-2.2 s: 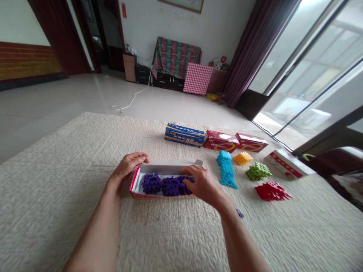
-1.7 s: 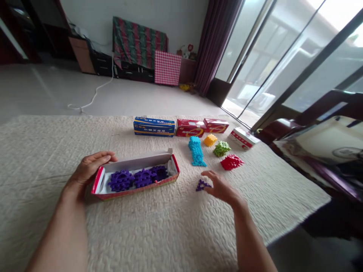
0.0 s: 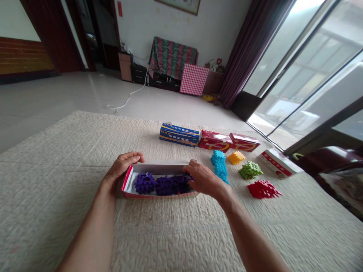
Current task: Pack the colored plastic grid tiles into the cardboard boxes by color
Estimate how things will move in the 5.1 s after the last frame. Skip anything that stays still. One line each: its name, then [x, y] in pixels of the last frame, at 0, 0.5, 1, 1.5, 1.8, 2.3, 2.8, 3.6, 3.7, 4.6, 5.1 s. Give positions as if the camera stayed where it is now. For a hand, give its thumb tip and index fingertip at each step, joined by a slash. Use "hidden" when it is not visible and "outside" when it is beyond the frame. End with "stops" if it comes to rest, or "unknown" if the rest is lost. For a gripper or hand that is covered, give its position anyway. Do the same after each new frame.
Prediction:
red and green cardboard box: [161, 183] [161, 182] [161, 183] [162, 182] [164, 182] [166, 184] [168, 189] [168, 191] [167, 192] [168, 198] [168, 195]
left hand: [141, 157]/[143, 156] [141, 157]/[143, 156] [141, 157]/[143, 156] [140, 155]/[141, 154] [130, 152]/[128, 147] [131, 158]/[131, 153] [128, 159]/[132, 158] [131, 168]/[129, 163] [131, 171]/[130, 165] [125, 190]/[128, 171] [133, 185]/[131, 171]
right hand: [193, 180]/[185, 175] [190, 181]/[183, 176] [193, 183]/[183, 179] [193, 176]/[187, 172] [208, 168]/[207, 163] [202, 163]/[195, 162] [209, 163]/[197, 158] [203, 171]/[198, 166] [203, 174]/[198, 168] [203, 190]/[199, 175] [201, 186]/[198, 174]

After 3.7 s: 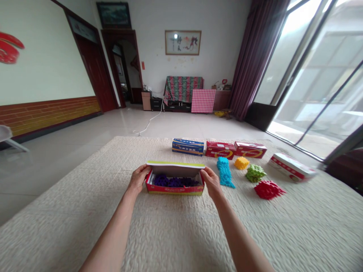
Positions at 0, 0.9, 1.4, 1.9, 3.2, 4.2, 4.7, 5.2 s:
red and green cardboard box: [175, 181] [175, 183] [175, 182] [176, 182] [175, 181] [175, 181] [172, 176] [153, 154]
left hand: [152, 168]/[151, 166] [149, 178]/[150, 169] [153, 177]/[152, 170] [153, 178]/[152, 171] [150, 177]/[152, 176] [149, 177]/[147, 173] [151, 176]/[150, 172] [138, 152]/[138, 153]
right hand: [201, 170]/[199, 167] [201, 181]/[200, 172] [200, 178]/[199, 171] [200, 179]/[199, 173] [201, 181]/[200, 177] [202, 180]/[203, 173] [195, 183]/[196, 177] [169, 160]/[171, 151]

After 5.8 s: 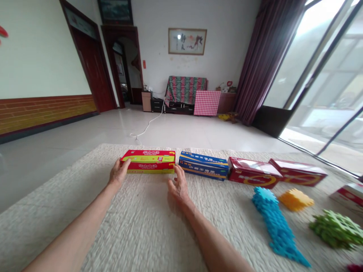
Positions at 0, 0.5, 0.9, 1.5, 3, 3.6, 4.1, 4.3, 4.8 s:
blue cardboard box: [203, 165] [203, 164] [202, 165] [198, 225] [194, 239] [194, 241] [196, 249] [196, 250] [197, 244]
left hand: [128, 159]/[124, 158] [187, 166]/[190, 162] [194, 167]/[196, 168] [183, 238]/[189, 243] [162, 250]/[162, 217] [156, 253]/[166, 217] [160, 242]/[167, 221] [162, 235]/[167, 221] [166, 198]/[159, 210]
right hand: [171, 180]/[172, 166] [209, 171]/[205, 165] [212, 170]/[208, 170] [221, 247]/[214, 246] [226, 245]/[223, 228] [239, 256]/[229, 240] [245, 247]/[235, 225] [244, 236]/[236, 214] [249, 214]/[233, 205]

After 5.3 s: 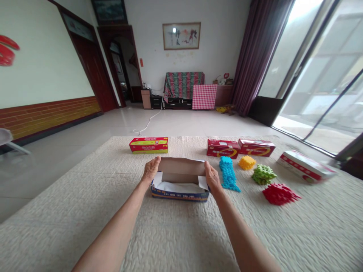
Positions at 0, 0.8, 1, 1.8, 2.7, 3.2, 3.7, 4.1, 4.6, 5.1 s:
blue cardboard box: [180, 187] [181, 188] [181, 189] [180, 189] [181, 179] [180, 176] [181, 176] [181, 175] [184, 176] [186, 176]
left hand: [160, 157]/[154, 167] [160, 169]/[163, 169] [166, 177]/[166, 172] [152, 174]/[158, 169] [156, 169]/[159, 166] [157, 169]/[159, 165] [159, 168]/[159, 164] [160, 167]/[160, 164] [162, 169]/[163, 165] [163, 170]/[162, 165]
right hand: [206, 162]/[199, 167] [205, 172]/[202, 171] [197, 178]/[200, 175] [212, 180]/[209, 179] [209, 178]/[206, 173] [206, 176]/[206, 171] [206, 176]/[206, 171] [206, 176]/[206, 171] [212, 176]/[210, 172] [214, 179]/[211, 174]

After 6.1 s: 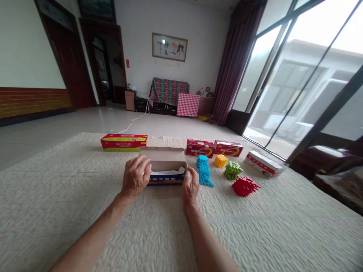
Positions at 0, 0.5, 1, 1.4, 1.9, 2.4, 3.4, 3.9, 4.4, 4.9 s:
light blue square grid tile: hidden hidden hidden hidden hidden hidden [206, 176] [206, 175] [182, 158] [156, 172]
light blue triangular grid tile: hidden hidden hidden [205, 180] [208, 185] [203, 188] [207, 187] stops
left hand: [149, 166]/[150, 160] [146, 167]/[145, 163] [148, 171]/[147, 166] [151, 176]/[152, 170] [153, 175]/[154, 174] [155, 175]/[159, 169] [146, 168]/[149, 160] [143, 152]/[144, 149] [148, 155]/[150, 153] [148, 155]/[151, 153]
right hand: [189, 172]/[188, 168] [209, 176]/[208, 171] [209, 183]/[209, 179] [212, 183]/[208, 180] [206, 186]/[204, 182] [199, 187]/[198, 182] [209, 174]/[209, 174] [210, 173]/[212, 174] [185, 155]/[185, 155] [159, 167]/[161, 170]

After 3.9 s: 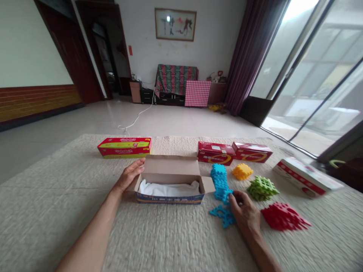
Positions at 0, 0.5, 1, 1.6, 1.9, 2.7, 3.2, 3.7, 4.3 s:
light blue square grid tile: [225, 196] [194, 181] [161, 191] [155, 191] [155, 191] [155, 191] [155, 191] [155, 191] [159, 193]
light blue square grid tile: hidden hidden hidden [221, 192] [221, 192] [226, 186] [157, 184] [153, 188] [158, 189]
left hand: [144, 166]/[146, 159] [150, 170]/[154, 165] [150, 171]/[154, 165] [150, 171]/[152, 164] [147, 170]/[148, 163] [147, 168]/[149, 162] [147, 168]/[150, 163] [137, 160]/[139, 156] [155, 187]/[155, 193]
right hand: [231, 194]/[232, 193] [198, 177]/[198, 174] [164, 186]/[167, 189] [218, 169]/[218, 173] [225, 186]/[229, 181] [222, 182]/[229, 177] [152, 187]/[159, 180] [159, 180]/[162, 176] [202, 174]/[201, 175]

